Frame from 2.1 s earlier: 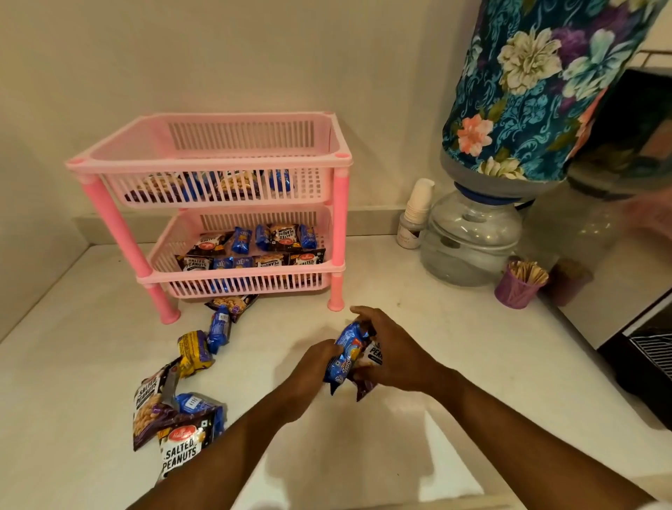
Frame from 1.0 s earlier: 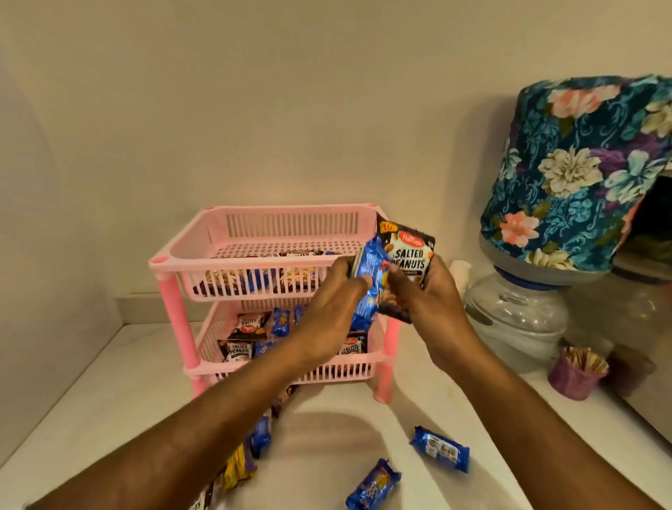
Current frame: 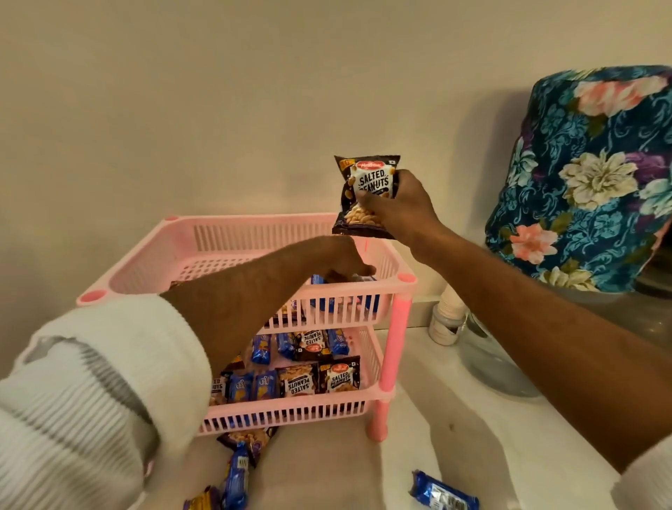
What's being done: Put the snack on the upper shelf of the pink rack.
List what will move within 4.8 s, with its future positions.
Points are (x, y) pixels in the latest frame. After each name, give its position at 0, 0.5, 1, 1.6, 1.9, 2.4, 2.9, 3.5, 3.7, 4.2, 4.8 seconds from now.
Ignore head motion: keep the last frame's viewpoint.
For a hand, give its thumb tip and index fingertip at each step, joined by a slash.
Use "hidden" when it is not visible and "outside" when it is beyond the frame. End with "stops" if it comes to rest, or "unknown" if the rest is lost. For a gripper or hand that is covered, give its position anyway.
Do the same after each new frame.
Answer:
blue biscuit packet: (338, 294) (325, 305) (326, 303) (325, 296) stops
salted peanuts packet: (366, 196) (344, 235) (333, 257) (331, 260) (340, 261) stops
blue biscuit packet: outside outside outside outside outside outside outside outside (377, 494) (310, 298) (269, 242)
blue biscuit packet: (444, 494) (444, 494) (444, 494) (444, 494) (444, 494) (444, 494) (423, 480) (407, 491) (397, 450) (352, 267) (310, 245)
left hand: (375, 269)/(355, 275) (339, 277)/(320, 272) (318, 279)/(317, 264) (320, 283)/(322, 269) (328, 257)/(326, 246) (358, 401)/(365, 391) outside outside (379, 492)/(351, 437) (328, 310)/(316, 248) (283, 262)/(280, 220)
right hand: (359, 190)/(376, 179) (338, 233)/(351, 225) (339, 258)/(339, 248) (349, 265)/(346, 259) (344, 235)/(343, 226) (415, 342)/(413, 333) outside/(440, 479) (417, 504)/(413, 494) (407, 464)/(398, 456) (351, 265)/(353, 258) (300, 235)/(315, 237)

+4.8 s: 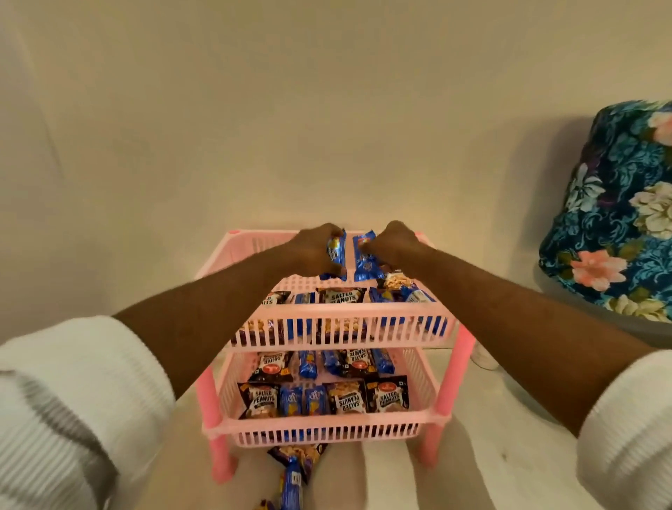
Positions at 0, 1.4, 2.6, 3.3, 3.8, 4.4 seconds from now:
blue biscuit packet: (336, 252) (335, 271) (335, 271) (335, 271) (335, 271) hidden
blue biscuit packet: (365, 257) (358, 270) (358, 270) (358, 270) (358, 270) hidden
salted peanuts packet: hidden hidden outside outside outside (257, 412)
blue biscuit packet: hidden hidden outside outside outside (348, 330)
left hand: (348, 272)/(342, 231) (342, 262)/(330, 248) outside outside outside (263, 350)/(226, 286)
right hand: (360, 247)/(374, 249) (379, 232)/(372, 235) outside outside outside (349, 336)/(343, 321)

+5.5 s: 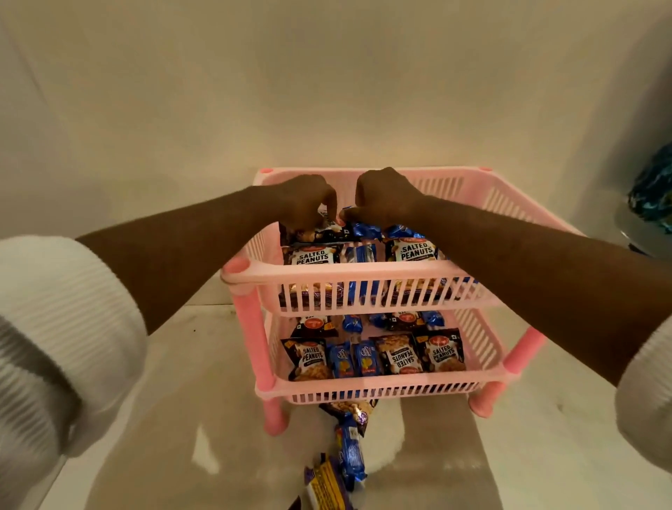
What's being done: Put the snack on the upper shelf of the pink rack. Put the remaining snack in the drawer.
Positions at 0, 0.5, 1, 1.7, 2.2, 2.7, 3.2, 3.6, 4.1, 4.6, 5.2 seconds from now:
left hand: (320, 223)/(332, 214) (304, 231)/(337, 215) (318, 196)/(346, 193) (409, 457)/(423, 410) outside outside outside outside outside outside outside
right hand: (339, 215)/(366, 214) (352, 227)/(366, 218) (356, 197)/(368, 193) (434, 419)/(432, 405) outside outside outside outside outside outside outside

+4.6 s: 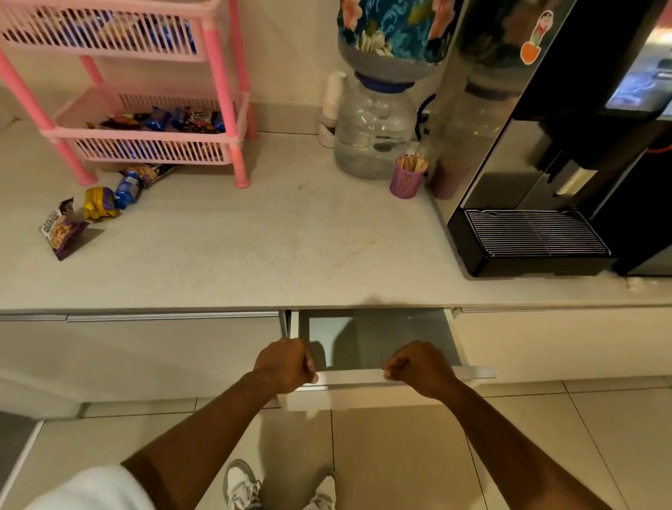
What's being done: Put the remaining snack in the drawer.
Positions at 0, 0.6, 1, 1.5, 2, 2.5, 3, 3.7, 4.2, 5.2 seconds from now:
white drawer: (386, 373) (385, 426) (377, 451) (390, 439) stops
salted peanuts packet: (62, 228) (62, 228) (62, 228) (62, 228) (62, 228) (62, 228) (73, 223) (101, 255) (231, 274) (331, 394)
yellow snack packet: (100, 203) (100, 203) (100, 203) (100, 203) (100, 203) (100, 203) (94, 204) (114, 227) (256, 256) (361, 395)
left hand: (318, 378)/(310, 371) (316, 433)/(322, 425) (315, 463)/(322, 451) (328, 420)/(331, 409) (238, 316)/(242, 323) (89, 239)/(79, 221) (77, 219)/(62, 191) (98, 256)/(97, 235) (236, 284)/(238, 261) (354, 426)/(344, 383)
right hand: (382, 373)/(383, 372) (395, 429)/(394, 420) (403, 453)/(395, 443) (380, 414)/(376, 408) (280, 314)/(280, 309) (152, 230)/(155, 221) (90, 219)/(80, 187) (104, 245)/(101, 216) (253, 245)/(260, 249) (366, 409)/(357, 399)

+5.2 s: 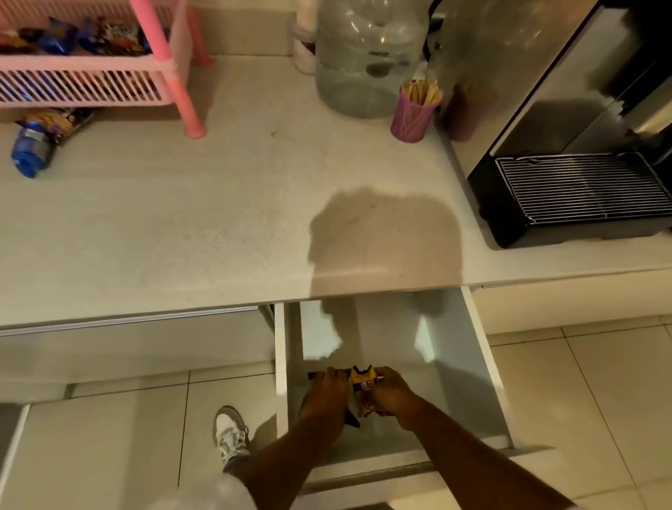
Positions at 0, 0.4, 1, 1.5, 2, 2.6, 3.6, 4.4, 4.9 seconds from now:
salted peanuts packet: (331, 391) (329, 401) (319, 403) (320, 412) stops
yellow snack packet: (365, 389) (362, 404) (355, 408) (349, 402) stops
blue biscuit packet: (32, 148) (32, 148) (32, 148) (32, 148) (32, 148) (32, 148) (28, 146) (50, 149) (94, 169)
salted peanuts packet: (61, 122) (61, 122) (61, 122) (61, 122) (61, 122) (61, 122) (77, 129) (103, 170) (138, 188)
left hand: (359, 426)/(345, 375) (347, 437)/(335, 387) (339, 440)/(325, 393) (347, 402)/(348, 390) (276, 322)/(287, 320) (16, 191)/(30, 184) (31, 151)/(13, 145) (41, 151)/(52, 157) (88, 173)/(95, 169)
right hand: (371, 406)/(360, 395) (360, 410)/(362, 410) (353, 415)/(363, 407) (349, 401)/(360, 383) (296, 317)/(301, 317) (89, 194)/(97, 175) (73, 152)/(78, 134) (103, 162)/(138, 166) (115, 183)/(128, 186)

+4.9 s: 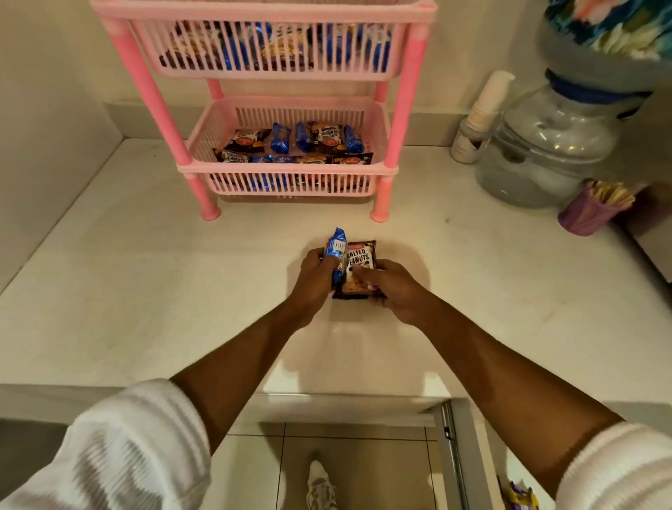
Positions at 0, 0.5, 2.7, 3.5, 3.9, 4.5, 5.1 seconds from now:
white drawer: (499, 457) (499, 457) (499, 457) outside outside outside (594, 447)
blue biscuit packet: (335, 253) (511, 358) outside outside outside outside hidden
salted peanuts packet: (358, 269) (530, 367) outside outside stops
left hand: (334, 258)/(333, 253) (533, 378)/(498, 342) outside/(569, 509) outside outside outside (532, 460)/(513, 397)
right hand: (352, 267)/(355, 269) (534, 376)/(523, 354) outside outside outside outside (635, 468)/(635, 432)

